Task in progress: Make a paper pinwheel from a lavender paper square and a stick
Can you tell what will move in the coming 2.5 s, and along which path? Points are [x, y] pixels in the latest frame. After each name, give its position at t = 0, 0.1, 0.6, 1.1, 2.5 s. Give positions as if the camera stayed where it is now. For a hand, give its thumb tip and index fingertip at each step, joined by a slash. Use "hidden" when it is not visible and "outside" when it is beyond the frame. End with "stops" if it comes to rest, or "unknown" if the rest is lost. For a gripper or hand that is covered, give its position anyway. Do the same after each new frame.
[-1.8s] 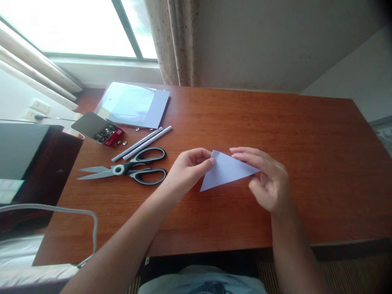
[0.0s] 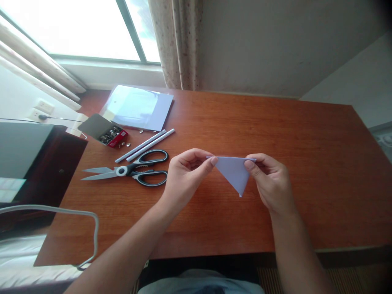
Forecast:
folded lavender paper square: [235, 170] [235, 170] [236, 169] [236, 170] [220, 153]
left hand: [221, 160]/[215, 162] [220, 160]/[215, 163] [220, 159]/[215, 162] [218, 159]/[213, 161] [199, 144]/[197, 145]
right hand: [244, 162]/[244, 164] [244, 162]/[244, 164] [244, 162]/[244, 165] [246, 160]/[244, 163] [226, 167]/[226, 170]

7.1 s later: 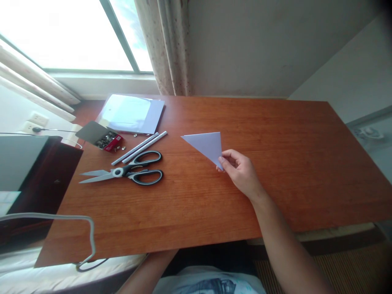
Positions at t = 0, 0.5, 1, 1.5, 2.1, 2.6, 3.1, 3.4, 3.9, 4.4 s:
folded lavender paper square: [208, 145] [208, 145] [195, 157] [171, 181] [163, 206] [168, 188] [182, 168] stops
black and grey scissors: [122, 171] [122, 171] [122, 171] [122, 171] [121, 177] [202, 159] [216, 177] stops
right hand: [219, 158]/[217, 161] [218, 158]/[217, 162] [210, 168]/[211, 172] [194, 187]/[194, 192] [141, 179]/[139, 174] [223, 190]/[202, 164] [215, 196]/[217, 170] [215, 193]/[218, 167] [216, 194]/[220, 166] [215, 194]/[220, 165]

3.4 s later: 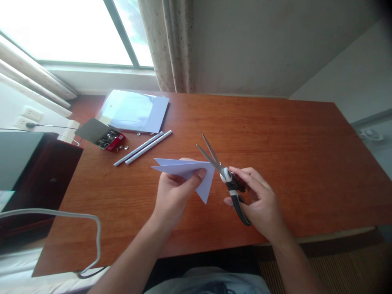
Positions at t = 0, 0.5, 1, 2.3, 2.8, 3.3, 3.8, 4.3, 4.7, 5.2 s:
folded lavender paper square: [194, 174] [193, 174] [195, 173] [194, 179] [194, 177] [194, 178] [194, 179] [193, 179] [192, 177] [174, 164]
black and grey scissors: [228, 179] [230, 180] [229, 179] [227, 180] [223, 180] [225, 179] [227, 179] [228, 178] [230, 169] [228, 165]
left hand: [205, 172]/[203, 170] [205, 172]/[204, 171] [206, 172]/[205, 171] [209, 173]/[206, 175] [208, 172]/[206, 173] [208, 174]/[206, 173] [209, 176]/[207, 175] [208, 176]/[206, 176] [206, 173]/[201, 171] [183, 156]/[180, 157]
right hand: [225, 196]/[228, 169] [227, 197]/[231, 169] [225, 198]/[232, 167] [243, 211]/[215, 187] [235, 210]/[214, 186] [223, 203]/[217, 176] [223, 201]/[226, 171] [224, 200]/[227, 172] [228, 189]/[232, 166] [235, 178]/[234, 164]

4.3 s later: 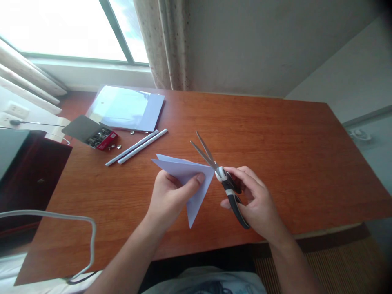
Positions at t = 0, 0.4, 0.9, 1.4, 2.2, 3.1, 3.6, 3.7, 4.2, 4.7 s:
folded lavender paper square: [188, 180] [187, 178] [169, 164] [179, 170] [187, 170] [194, 168] [201, 167] [203, 168] [207, 167] [213, 164]
black and grey scissors: [224, 178] [226, 169] [224, 165] [205, 151] [211, 151] [214, 146] stops
left hand: [204, 176]/[201, 176] [202, 173]/[196, 171] [178, 156]/[175, 157] [191, 165]/[187, 161] [194, 166]/[192, 164] [200, 167]/[196, 150] [215, 182]/[207, 152] [211, 178]/[206, 152] [211, 176]/[205, 150] [215, 179]/[207, 153]
right hand: [219, 200]/[223, 171] [224, 189]/[228, 165] [231, 177]/[230, 164] [212, 164]/[209, 150] [221, 160]/[217, 148] [199, 187]/[203, 155] [208, 188]/[210, 153] [210, 187]/[211, 155] [215, 182]/[213, 159] [231, 169]/[222, 157]

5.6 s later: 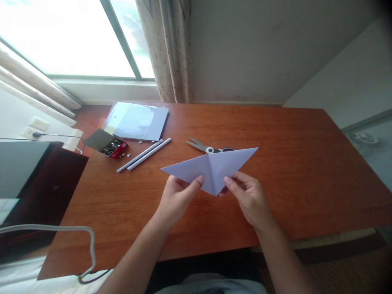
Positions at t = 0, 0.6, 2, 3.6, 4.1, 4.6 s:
folded lavender paper square: [211, 170] [205, 177] [184, 162] [190, 149] [174, 143] [173, 143]
black and grey scissors: [213, 151] [213, 151] [213, 151] [243, 171] [231, 196] [215, 228]
left hand: [204, 176]/[204, 170] [202, 173]/[201, 168] [181, 159]/[186, 159] [189, 145]/[190, 146] [168, 140]/[168, 140] [167, 139]/[166, 139]
right hand: [223, 178]/[217, 181] [236, 170]/[232, 175] [218, 180]/[208, 180] [284, 197]/[234, 190] unknown

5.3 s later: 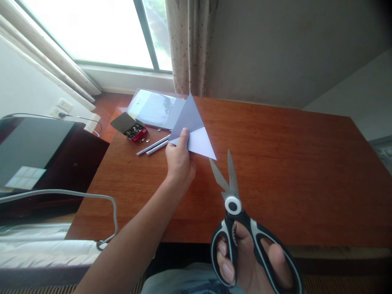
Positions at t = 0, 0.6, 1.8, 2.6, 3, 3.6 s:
folded lavender paper square: [193, 132] [192, 127] [206, 125] [205, 126] [205, 126] [208, 129]
black and grey scissors: [234, 212] [240, 210] [237, 192] [246, 194] [246, 196] [247, 192]
left hand: [188, 128]/[187, 128] [190, 122]/[189, 123] [225, 146]/[223, 141] [231, 152]/[224, 153] [232, 154]/[226, 154] [235, 155]/[227, 156]
right hand: [277, 253]/[227, 246] [273, 237]/[232, 246] [253, 225]/[228, 211] [274, 228]/[236, 223] [274, 231]/[236, 221] [272, 228]/[238, 224]

